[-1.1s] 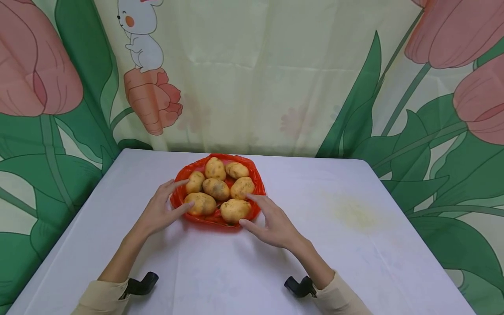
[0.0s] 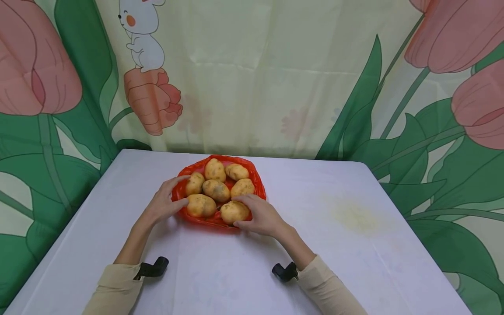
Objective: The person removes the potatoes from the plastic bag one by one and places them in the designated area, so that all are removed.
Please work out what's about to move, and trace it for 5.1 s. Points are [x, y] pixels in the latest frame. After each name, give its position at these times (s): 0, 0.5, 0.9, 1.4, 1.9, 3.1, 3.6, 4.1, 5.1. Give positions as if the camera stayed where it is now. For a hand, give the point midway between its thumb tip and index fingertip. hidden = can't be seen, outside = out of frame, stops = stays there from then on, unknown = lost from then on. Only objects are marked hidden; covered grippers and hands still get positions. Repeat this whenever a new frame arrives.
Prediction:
yellow potato: [235, 212] [234, 213] [235, 211] [239, 208] [253, 202] [277, 185] [280, 183] [281, 184] [274, 184]
right hand: [235, 214] [236, 215] [236, 214] [240, 210] [256, 204] [279, 184] [283, 182] stops

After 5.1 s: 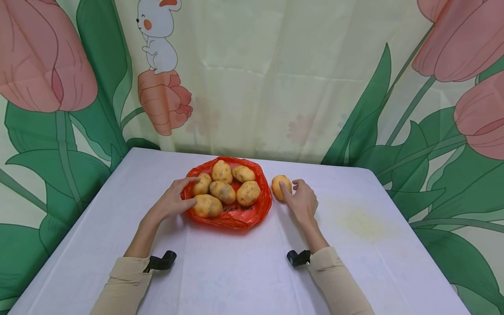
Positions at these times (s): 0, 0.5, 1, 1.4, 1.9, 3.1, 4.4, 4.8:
speckled yellow potato: [249, 193] [249, 193] [249, 193] [249, 193] [249, 193] [248, 194] [253, 201] [260, 204]
right hand: [290, 184] [274, 184] [260, 188] [254, 191] [249, 192] [248, 193] [252, 203] [260, 207]

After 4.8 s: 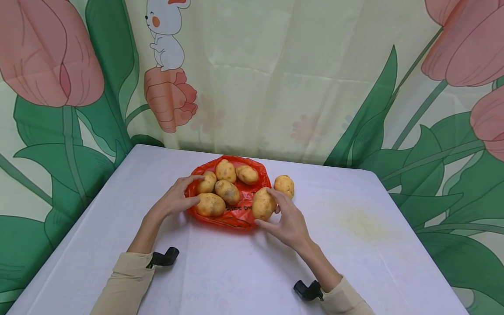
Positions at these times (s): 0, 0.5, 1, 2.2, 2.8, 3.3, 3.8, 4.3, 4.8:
speckled yellow potato: [264, 204] [277, 207] [291, 207] [306, 197] [307, 192] stops
right hand: [263, 207] [278, 210] [292, 210] [307, 198] [308, 193] [307, 193] [307, 192] [304, 191] [290, 189]

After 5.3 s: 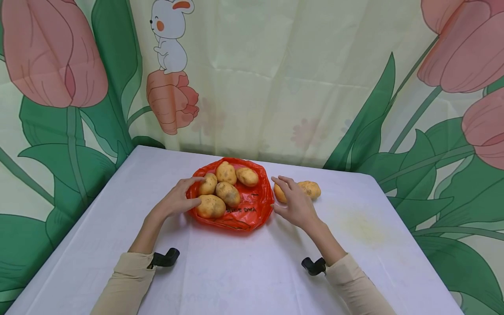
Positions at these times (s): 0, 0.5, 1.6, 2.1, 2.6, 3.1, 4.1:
right hand: [275, 192] [263, 195] [235, 198] [233, 196] [229, 196] [226, 198] [231, 193]

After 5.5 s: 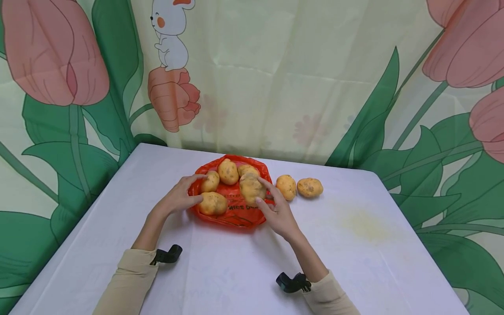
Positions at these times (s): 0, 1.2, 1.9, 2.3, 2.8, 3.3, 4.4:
potato with dark patches: [252, 189] [287, 195] [308, 198] [314, 200] [320, 202] [326, 201] [331, 196]
right hand: [259, 189] [295, 196] [316, 197] [324, 199] [332, 200] [337, 200] [342, 195]

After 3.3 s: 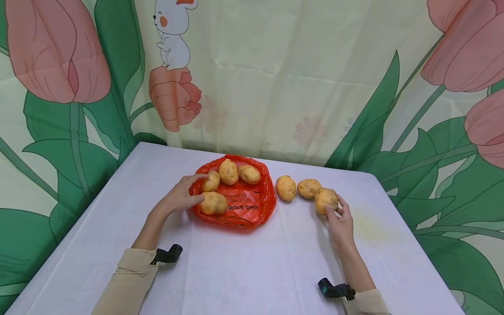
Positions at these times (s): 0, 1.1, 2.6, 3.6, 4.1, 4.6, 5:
potato with dark patches: [326, 202] [331, 197] [334, 197] [339, 197] stops
right hand: [337, 201] [341, 196] [346, 194] [346, 195] [331, 193] [305, 193] [284, 192]

